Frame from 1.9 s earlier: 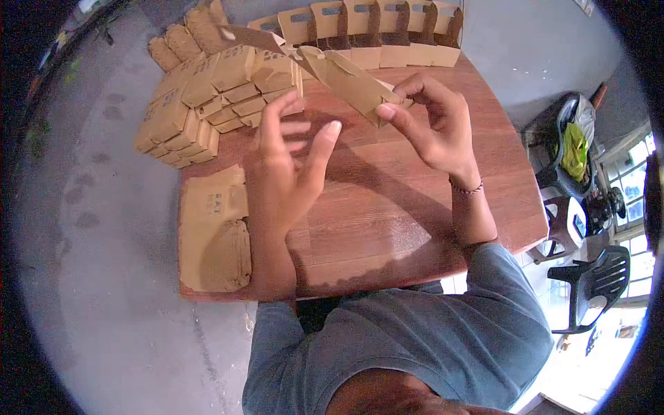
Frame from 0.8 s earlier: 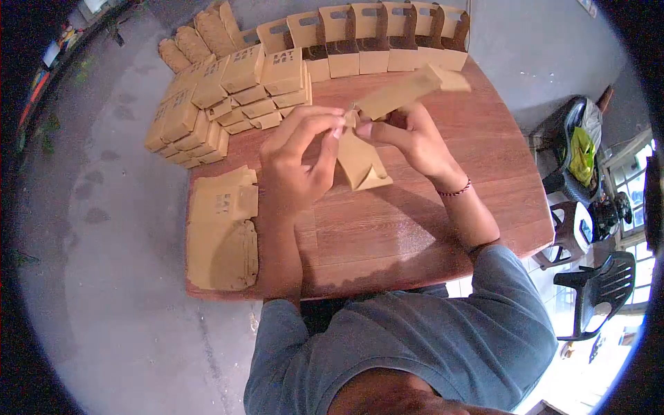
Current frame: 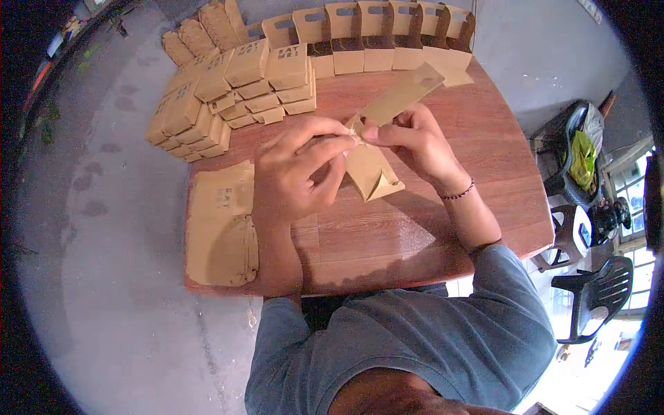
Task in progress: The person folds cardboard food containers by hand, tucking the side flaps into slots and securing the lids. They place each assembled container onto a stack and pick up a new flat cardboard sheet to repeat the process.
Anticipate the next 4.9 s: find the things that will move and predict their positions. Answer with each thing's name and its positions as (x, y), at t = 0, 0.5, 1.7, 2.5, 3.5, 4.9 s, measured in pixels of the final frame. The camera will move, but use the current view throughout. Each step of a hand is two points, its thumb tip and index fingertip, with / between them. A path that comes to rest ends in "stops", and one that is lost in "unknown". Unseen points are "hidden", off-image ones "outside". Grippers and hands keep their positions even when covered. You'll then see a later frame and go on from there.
brown cardboard food container: (373, 140) (368, 129) (273, 71) (358, 38) (306, 87) (301, 91)
left hand: (339, 152)/(350, 141) (339, 122)/(337, 105) (223, 118)/(211, 137) (301, 114)/(307, 118) (338, 113)/(329, 93) (336, 129)/(317, 93)
right hand: (369, 135)/(359, 128) (363, 128)/(364, 119) (387, 128)/(410, 47) (440, 69)/(442, 57) (358, 126)/(365, 118) (367, 134)/(349, 82)

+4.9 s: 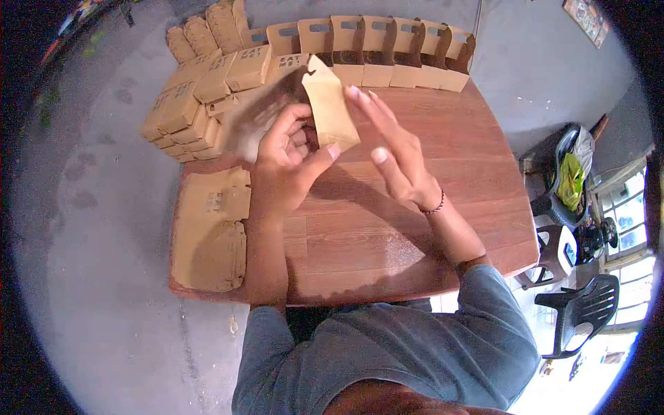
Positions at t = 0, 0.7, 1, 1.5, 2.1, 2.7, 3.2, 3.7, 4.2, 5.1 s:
brown cardboard food container: (306, 104) (354, 131) (342, 134) (334, 147) (337, 148) (332, 141) (309, 121) (308, 112) (345, 121) (358, 170)
left hand: (337, 145)/(322, 108) (358, 151)/(348, 118) (348, 134)/(346, 123) (346, 133)/(345, 138) (352, 139)/(350, 138) (359, 147)/(348, 128) (357, 144)/(345, 125) (354, 147)/(349, 133) (365, 167)/(368, 155) (323, 124)/(311, 99)
right hand: (368, 152)/(355, 100) (384, 115)/(385, 104) (375, 126)/(374, 112) (374, 147)/(371, 141) (376, 150)/(373, 141) (366, 145)/(368, 133) (363, 149)/(361, 127) (373, 159)/(369, 135) (373, 144)/(380, 127) (380, 147)/(386, 146)

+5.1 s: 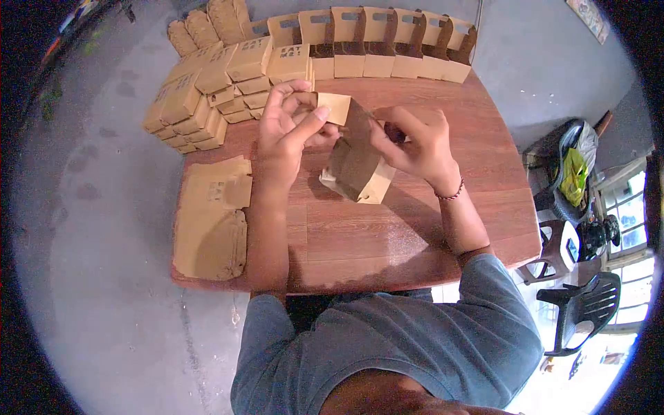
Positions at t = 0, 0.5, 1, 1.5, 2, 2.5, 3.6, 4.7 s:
brown cardboard food container: (355, 154) (348, 154) (350, 149) (351, 146) (352, 141) (353, 140) (354, 168) (358, 144)
left hand: (320, 108)/(308, 85) (350, 125)/(326, 108) (356, 131)/(334, 116) (354, 130)/(336, 116) (350, 131)/(334, 110) (348, 117)/(328, 99) (358, 129)/(336, 119) (281, 98)/(302, 93)
right hand: (377, 131)/(383, 129) (372, 118)/(380, 117) (370, 126)/(378, 126) (366, 123)/(371, 122) (360, 130)/(367, 129) (362, 127)/(371, 124) (366, 125)/(361, 102) (420, 104)/(410, 81)

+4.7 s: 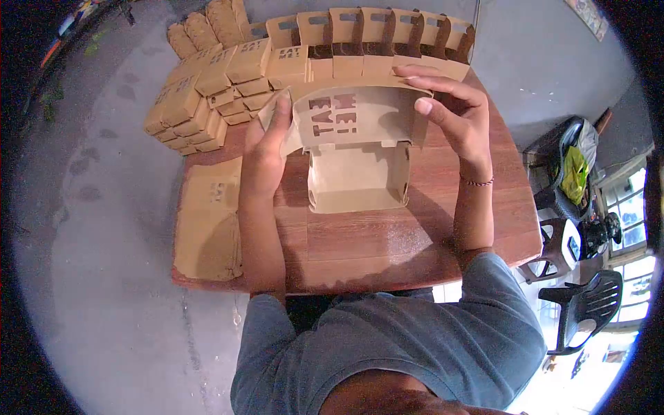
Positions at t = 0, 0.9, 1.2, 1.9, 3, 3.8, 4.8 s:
brown cardboard food container: (355, 143) (360, 138) (368, 142) (369, 137) (366, 136) (364, 138) (354, 135)
left hand: (278, 99)/(299, 94) (336, 110)/(335, 95) (333, 114)/(325, 112) (339, 126)/(333, 125) (342, 123)/(334, 117) (341, 121)/(335, 119) (335, 121)/(329, 117)
right hand: (415, 102)/(406, 80) (359, 126)/(362, 122) (370, 115)/(369, 110) (363, 122)/(365, 118) (363, 125)/(367, 122) (360, 125)/(364, 122) (350, 126)/(352, 122)

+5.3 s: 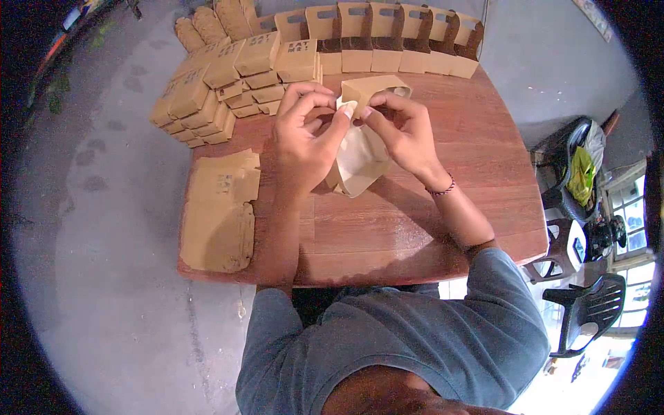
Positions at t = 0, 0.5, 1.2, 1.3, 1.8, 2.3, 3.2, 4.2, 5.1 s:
brown cardboard food container: (363, 133) (365, 134) (363, 135) (362, 135) (348, 150) (358, 149) (370, 87) (326, 108) (349, 96)
left hand: (348, 111)/(340, 108) (350, 114)/(340, 108) (349, 114)/(342, 89) (352, 116)/(345, 91) (301, 104)/(299, 81) (304, 96)/(285, 64) (315, 113)/(294, 66) (281, 89)/(255, 78) (324, 93)/(284, 63)
right hand: (362, 114)/(361, 112) (358, 120)/(356, 116) (356, 115)/(347, 115) (357, 113)/(347, 114) (366, 173)/(351, 149) (398, 99)/(381, 76) (434, 91)/(448, 61) (365, 149)/(375, 103) (377, 127)/(402, 69)

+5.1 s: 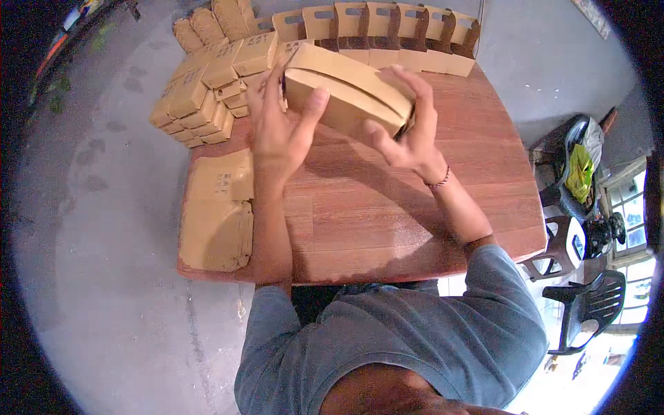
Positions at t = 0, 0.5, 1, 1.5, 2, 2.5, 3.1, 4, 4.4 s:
brown cardboard food container: (344, 93) (401, 102) (402, 85) (366, 89) (284, 140) (272, 52) (249, 62) (269, 83) hidden
left hand: (320, 90)/(281, 62) (313, 92)/(306, 64) (292, 85)/(285, 60) (320, 87)/(302, 58) (283, 144)/(247, 69) (230, 182)/(206, 121) (222, 173)/(198, 121) (252, 178)/(237, 153) (232, 270)/(217, 237)
right hand: (372, 123)/(395, 66) (410, 113)/(422, 45) (387, 94)/(415, 38) (418, 74)/(413, 31) (370, 88)/(337, 93) (307, 38)/(308, 37) (283, 39)/(309, 39) (358, 151)/(359, 130) (358, 152)/(361, 132)

